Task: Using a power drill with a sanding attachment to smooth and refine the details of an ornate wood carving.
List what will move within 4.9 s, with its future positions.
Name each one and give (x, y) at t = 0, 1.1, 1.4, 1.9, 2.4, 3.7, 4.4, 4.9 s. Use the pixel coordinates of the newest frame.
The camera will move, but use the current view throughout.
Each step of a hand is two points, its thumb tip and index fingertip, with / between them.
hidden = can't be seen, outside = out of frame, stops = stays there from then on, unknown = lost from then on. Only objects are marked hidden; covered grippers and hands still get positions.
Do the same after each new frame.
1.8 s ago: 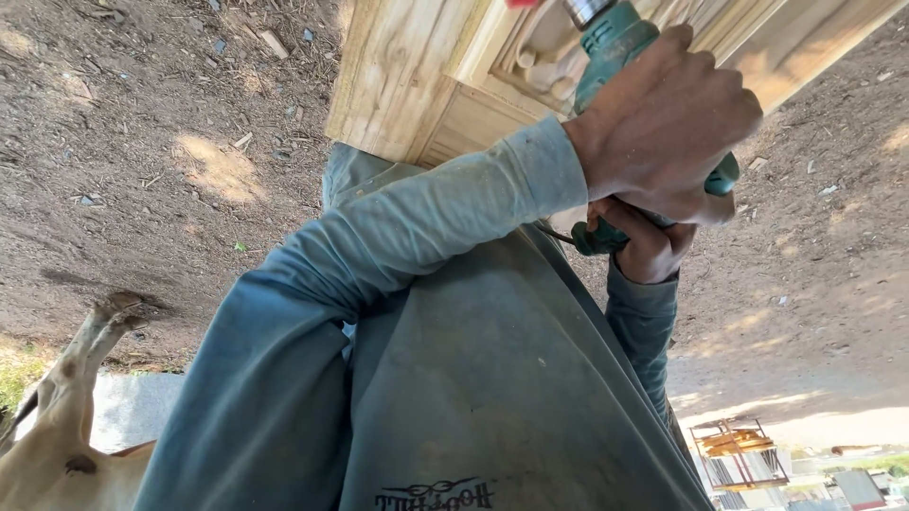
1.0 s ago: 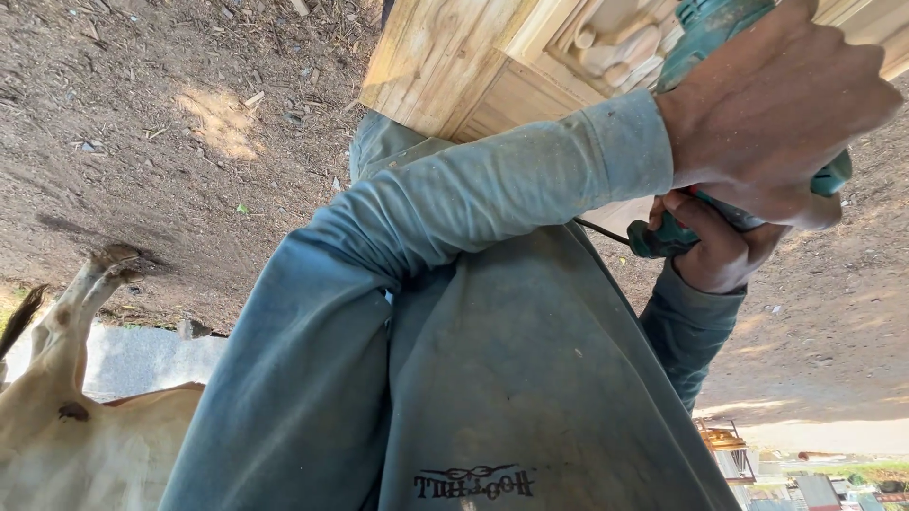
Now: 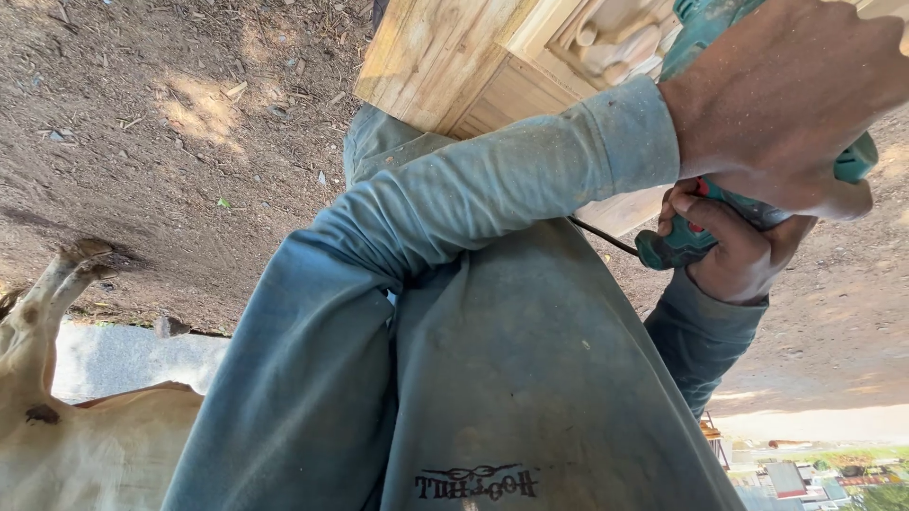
green power drill with red brush wheel: (753, 106) (763, 128) (825, 138) (798, 133) (793, 138) (866, 104) (856, 102) (860, 84)
left hand: (858, 181)/outside outside outside (907, 233)/outside (907, 235)/(897, 147) outside outside outside
right hand: (688, 198)/(764, 166) (702, 223)/(729, 210) (739, 235)/(813, 206) (726, 221)/(847, 194) (723, 226)/(838, 188) (739, 196)/(844, 168) (748, 192)/(879, 158) (757, 187)/(789, 183)

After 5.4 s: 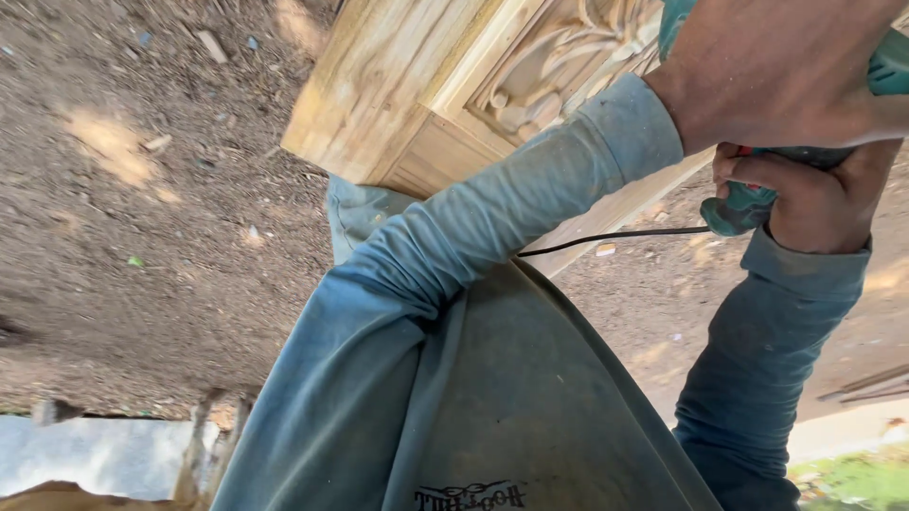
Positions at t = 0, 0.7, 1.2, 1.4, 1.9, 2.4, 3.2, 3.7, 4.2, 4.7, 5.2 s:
green power drill with red brush wheel: (774, 64) (752, 86) (749, 64) (752, 94) (749, 90) (759, 91) (747, 88) (738, 120) (710, 122) (695, 141) (687, 135)
left hand: outside (905, 139)/(852, 54) outside (864, 173)/(843, 91) (858, 185)/(870, 71) (881, 158)/(860, 78) (888, 133)/(874, 29) (790, 208)/(830, 137) (729, 230)/(750, 161) (688, 223)/(732, 178) (672, 223)/(731, 177)
right hand: (728, 153)/(753, 112) (697, 193)/(719, 168) (721, 175)/(734, 154) (707, 196)/(741, 158) (679, 185)/(711, 163) (695, 183)/(721, 156) (720, 179)/(728, 164) (652, 191)/(668, 194) (620, 189)/(666, 174) (595, 197)/(641, 196) (587, 192)/(601, 183)

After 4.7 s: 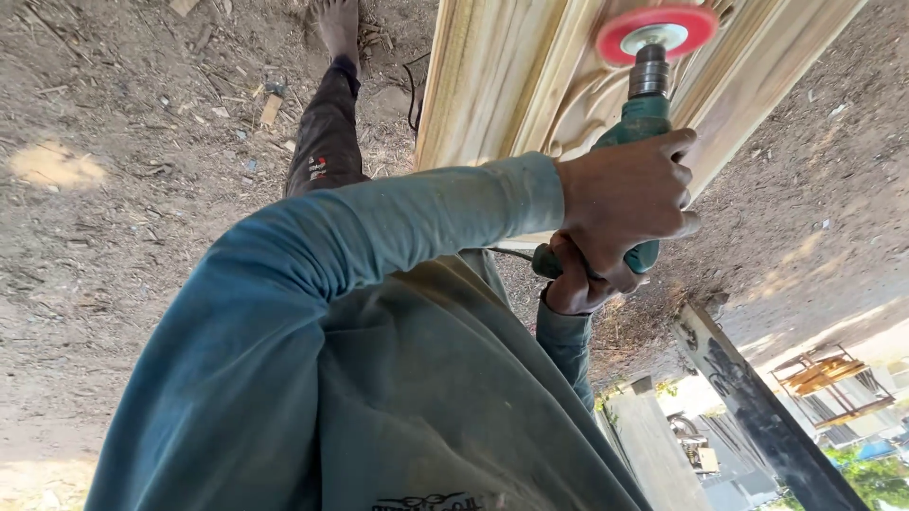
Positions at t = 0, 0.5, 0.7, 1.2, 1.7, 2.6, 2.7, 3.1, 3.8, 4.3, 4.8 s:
green power drill with red brush wheel: (636, 185) (632, 176) (626, 183) (632, 182) (621, 172) (633, 179) (643, 169) (629, 135) (615, 131) (601, 140) (603, 156)
left hand: (630, 281)/(666, 227) (625, 274)/(671, 220) (616, 268)/(648, 221) (610, 270)/(662, 226) (612, 271)/(647, 219) (702, 259)/(694, 185) (694, 247)/(656, 185) (716, 241)/(701, 149) (746, 186)/(681, 141) (721, 199)/(656, 123) (702, 215)/(635, 138)
right hand: (566, 244)/(610, 232) (561, 237)/(573, 225) (558, 241)/(577, 232) (563, 230)/(624, 232) (554, 228)/(627, 233) (606, 256)/(619, 231) (615, 259)/(627, 235) (600, 228)/(641, 185) (614, 218)/(626, 167) (601, 250)/(610, 201) (619, 216)/(605, 176)

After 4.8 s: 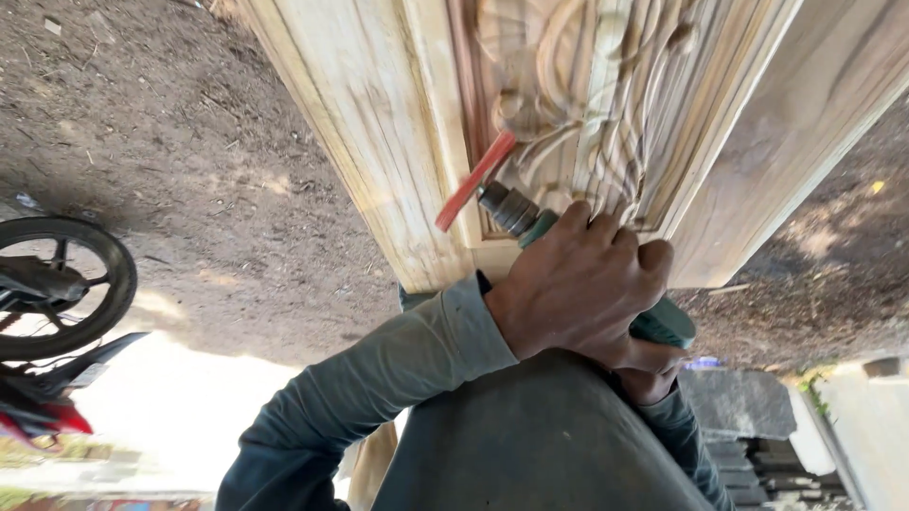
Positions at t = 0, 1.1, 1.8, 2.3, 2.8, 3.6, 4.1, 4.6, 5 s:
green power drill with red brush wheel: (589, 270) (594, 274) (576, 262) (581, 259) (595, 269) (595, 276) (643, 228) (681, 213) (675, 200)
left hand: (675, 374)/(610, 265) (646, 359)/(607, 299) (646, 349)/(603, 277) (658, 342)/(608, 278) (675, 351)/(615, 277) (670, 369)/(621, 285) (704, 328)/(663, 240) (758, 308)/(760, 173) (787, 259)/(791, 130)
right hand: (620, 327)/(615, 273) (555, 343)/(581, 308) (547, 338)/(551, 318) (549, 339)/(555, 319) (575, 351)/(585, 306) (574, 353)/(579, 331) (595, 314)/(623, 279) (625, 301)/(647, 257) (632, 305)/(636, 255)

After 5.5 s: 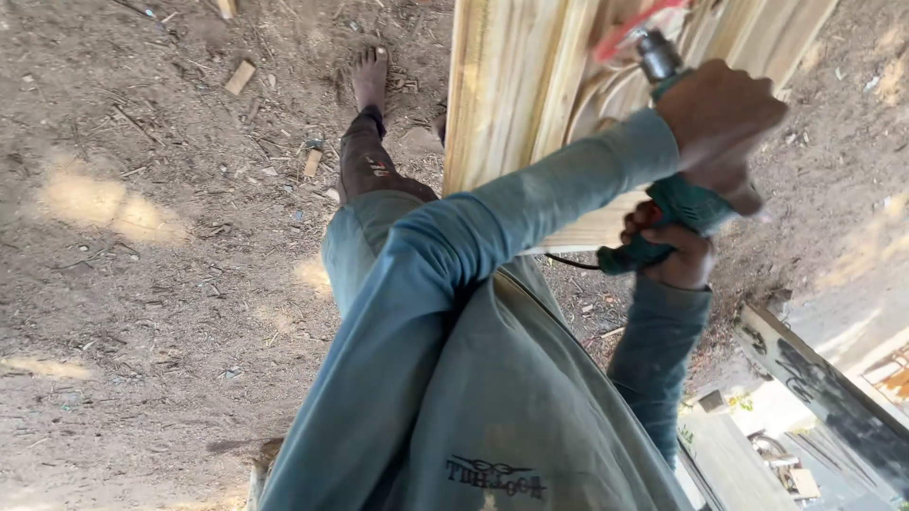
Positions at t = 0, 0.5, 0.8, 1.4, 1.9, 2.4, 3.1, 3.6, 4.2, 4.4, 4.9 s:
green power drill with red brush wheel: (686, 153) (680, 150) (675, 148) (687, 152) (687, 142) (654, 150) (646, 151) (663, 128) (688, 91) (709, 93) (734, 89)
left hand: (769, 187)/(760, 121) (740, 208)/(715, 141) (741, 203)/(726, 128) (738, 218)/(722, 147) (728, 209)/(714, 149) (678, 214)/(668, 150) (662, 232)/(655, 161) (703, 208)/(690, 131) (763, 134)/(719, 94) (784, 122)/(753, 75) (788, 114)/(755, 66)
right hand: (654, 230)/(653, 197) (641, 219)/(640, 194) (638, 221)/(640, 196) (635, 220)/(643, 187) (635, 212)/(646, 180) (617, 215)/(624, 169) (596, 211)/(602, 187) (618, 180)/(623, 163) (711, 114)/(686, 125) (715, 122)/(694, 123) (730, 114)/(726, 116)

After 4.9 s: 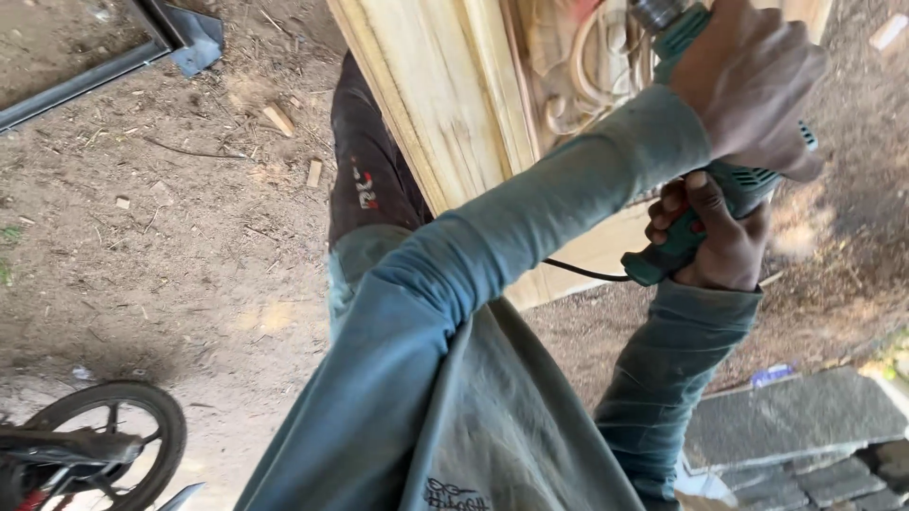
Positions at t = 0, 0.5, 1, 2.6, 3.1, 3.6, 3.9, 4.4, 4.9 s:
green power drill with red brush wheel: (717, 128) (727, 128) (715, 127) (682, 186) (672, 188) (689, 186) (666, 191) (650, 284) (625, 252)
left hand: (803, 135)/(753, 81) (818, 127)/(761, 78) (813, 143)/(752, 80) (754, 219)/(714, 163) unknown
right hand: (700, 178)/(704, 171) (701, 175)/(705, 172) (688, 176)/(693, 173) (664, 231)/(667, 224) (644, 216)/(647, 213) (661, 216)/(662, 216) (635, 231)/(634, 230) (620, 320)/(616, 314) (605, 290)/(601, 286)

